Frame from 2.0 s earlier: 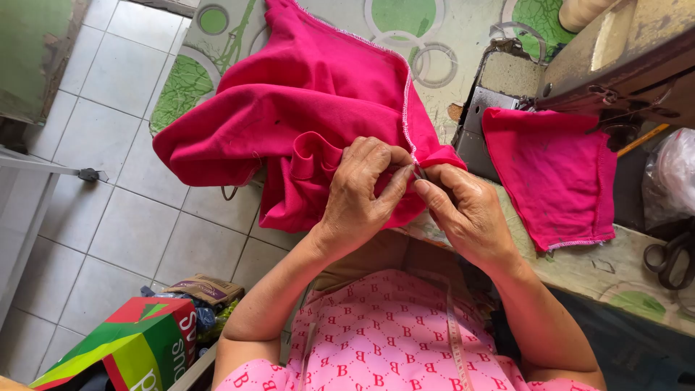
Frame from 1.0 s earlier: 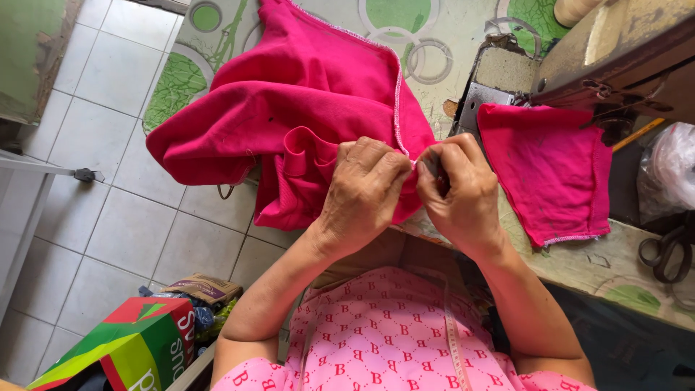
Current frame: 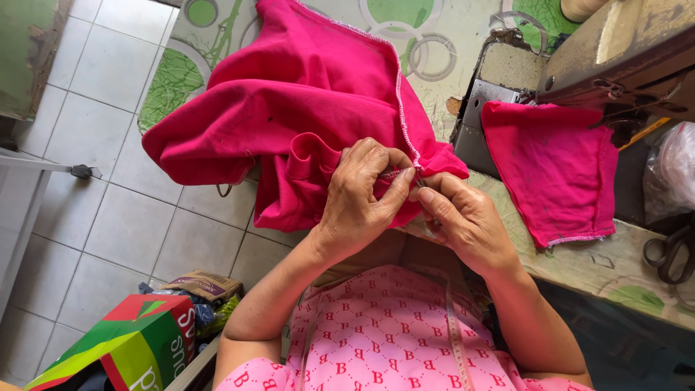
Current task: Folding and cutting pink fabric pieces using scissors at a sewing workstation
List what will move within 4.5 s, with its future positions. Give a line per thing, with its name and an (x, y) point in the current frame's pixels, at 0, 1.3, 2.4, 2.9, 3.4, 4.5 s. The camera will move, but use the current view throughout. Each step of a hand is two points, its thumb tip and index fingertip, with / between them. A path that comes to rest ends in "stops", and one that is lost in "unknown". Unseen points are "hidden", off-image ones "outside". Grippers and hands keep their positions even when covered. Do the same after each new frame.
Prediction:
small metal thread snips: (421, 186) (464, 189) (452, 174) (427, 198) (437, 209) (455, 179)
left hand: (413, 170)/(408, 171) (418, 178)/(416, 177) (418, 178)/(414, 176) (420, 183)/(416, 184) (415, 191)/(424, 192) (415, 182)/(412, 182)
right hand: (422, 189)/(415, 203) (426, 183)/(435, 165) (442, 181)/(441, 175) (432, 199)/(420, 210) (438, 194)/(422, 210) (429, 186)/(435, 167)

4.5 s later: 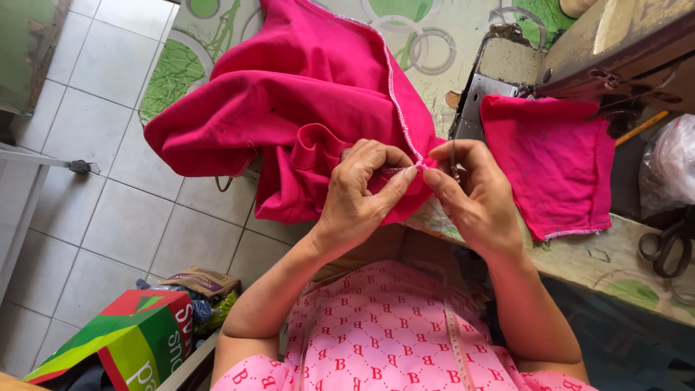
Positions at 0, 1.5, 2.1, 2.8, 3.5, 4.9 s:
small metal thread snips: (454, 168) (425, 186) (452, 179) (449, 156) (443, 129) (420, 153)
left hand: (414, 170)/(411, 170) (418, 174)/(420, 173) (421, 178)/(418, 175) (419, 189)/(421, 170) (386, 147)/(387, 148) (405, 153)/(402, 152)
right hand: (428, 175)/(434, 157) (431, 186)/(423, 200) (426, 171)/(427, 168) (419, 159)/(420, 152) (413, 142)/(414, 142) (428, 160)/(422, 156)

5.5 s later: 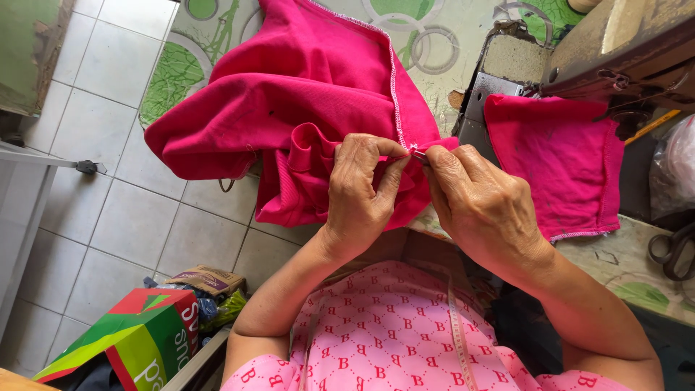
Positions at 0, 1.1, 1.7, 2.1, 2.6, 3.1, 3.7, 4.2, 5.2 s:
small metal thread snips: (421, 157) (432, 164) (446, 146) (423, 165) (421, 164) (419, 162) (433, 160) (444, 158) (449, 163)
left hand: (408, 157)/(405, 155) (409, 163)/(407, 159) (406, 161)/(401, 161) (407, 162)/(404, 166) (411, 163)/(409, 165) (409, 164)/(407, 164) (411, 164)/(408, 165) (410, 165)/(408, 168) (411, 171)/(405, 173)
right hand: (435, 165)/(428, 159) (415, 161)/(422, 160) (419, 157)/(421, 151) (422, 174)/(426, 166) (431, 174)/(430, 162) (437, 174)/(426, 162) (438, 169)/(431, 158) (426, 163)/(430, 159) (428, 169)/(437, 146)

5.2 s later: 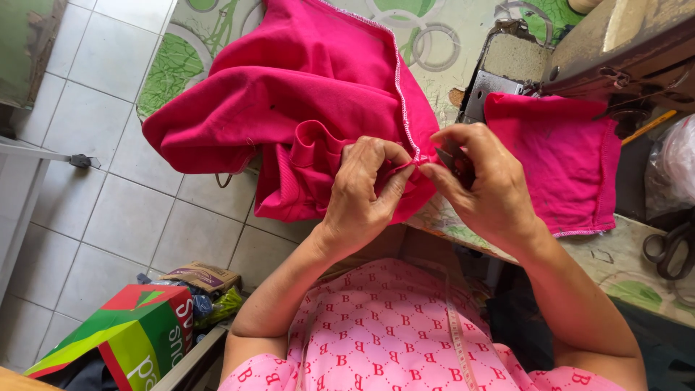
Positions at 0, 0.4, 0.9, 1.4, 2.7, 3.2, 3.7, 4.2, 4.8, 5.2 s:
small metal thread snips: (450, 159) (429, 174) (428, 171) (442, 169) (457, 120) (451, 131) (459, 113) (460, 109) (435, 162) (427, 160)
left hand: (411, 166)/(406, 167) (412, 173)/(409, 179) (413, 181)/(415, 184) (407, 168)/(406, 172) (412, 139)/(403, 112) (413, 151)/(409, 127) (406, 155)/(404, 136) (411, 156)/(411, 140) (412, 163)/(426, 149) (411, 173)/(423, 154)
right hand: (428, 165)/(438, 142) (419, 181)/(425, 171) (423, 176)/(426, 167) (426, 171)/(431, 156) (418, 151)/(422, 135) (415, 144)/(417, 132) (428, 134)/(433, 132) (423, 121)/(425, 126) (427, 175)/(429, 155) (435, 167)/(430, 161)

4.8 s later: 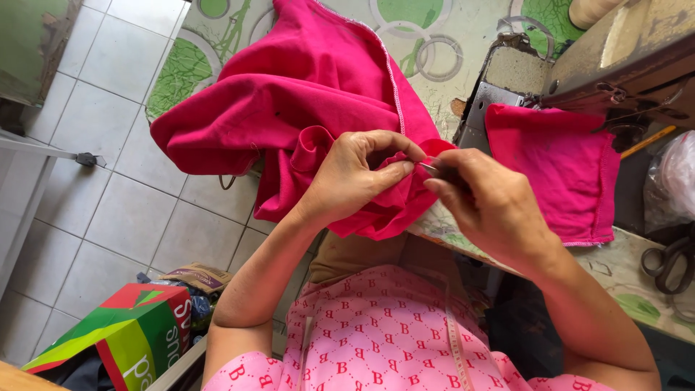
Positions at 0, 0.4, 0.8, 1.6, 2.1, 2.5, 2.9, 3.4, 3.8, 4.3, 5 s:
small metal thread snips: (434, 169) (426, 168) (422, 169) (419, 169) (419, 168) (449, 162) (450, 156) (450, 150) (424, 174) stops
right hand: (427, 182)/(429, 163) (434, 175)/(430, 168) (433, 176)/(430, 169) (435, 174)/(431, 165) (435, 171)/(433, 166) (427, 173)/(433, 156) (429, 166)/(436, 156) (435, 157)/(441, 150) (417, 182)/(420, 168) stops

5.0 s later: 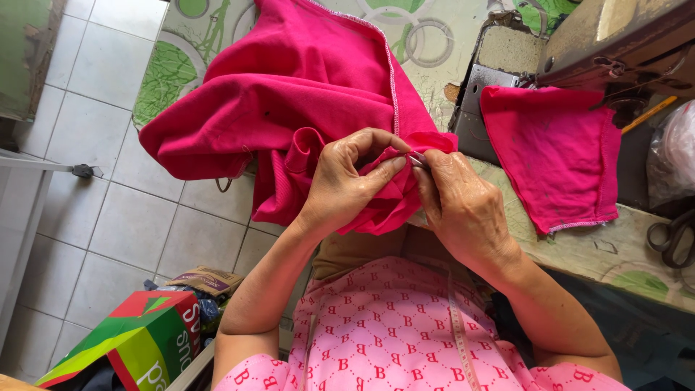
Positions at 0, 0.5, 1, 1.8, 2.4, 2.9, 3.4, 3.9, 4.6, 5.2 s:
small metal thread snips: (419, 161) (415, 159) (448, 157) (458, 149) (419, 175) (418, 172) (414, 171) (410, 166) (423, 160) (475, 170)
left hand: (407, 162)/(411, 147) (408, 161)/(411, 146) (409, 163)/(408, 143) (414, 172)/(414, 146) (411, 180)/(407, 151) (410, 176)/(404, 155) (409, 179)/(403, 156) (405, 173)/(400, 153) (404, 171)/(402, 152) (363, 111)/(352, 107)
right hand: (415, 170)/(419, 160) (416, 169)/(418, 161) (420, 166)/(422, 150) (425, 147)/(429, 142) (425, 181)/(420, 171) (431, 180)/(426, 167) (429, 181)/(418, 163) (422, 175)/(416, 168) (424, 163)/(420, 156) (452, 182)/(461, 145)

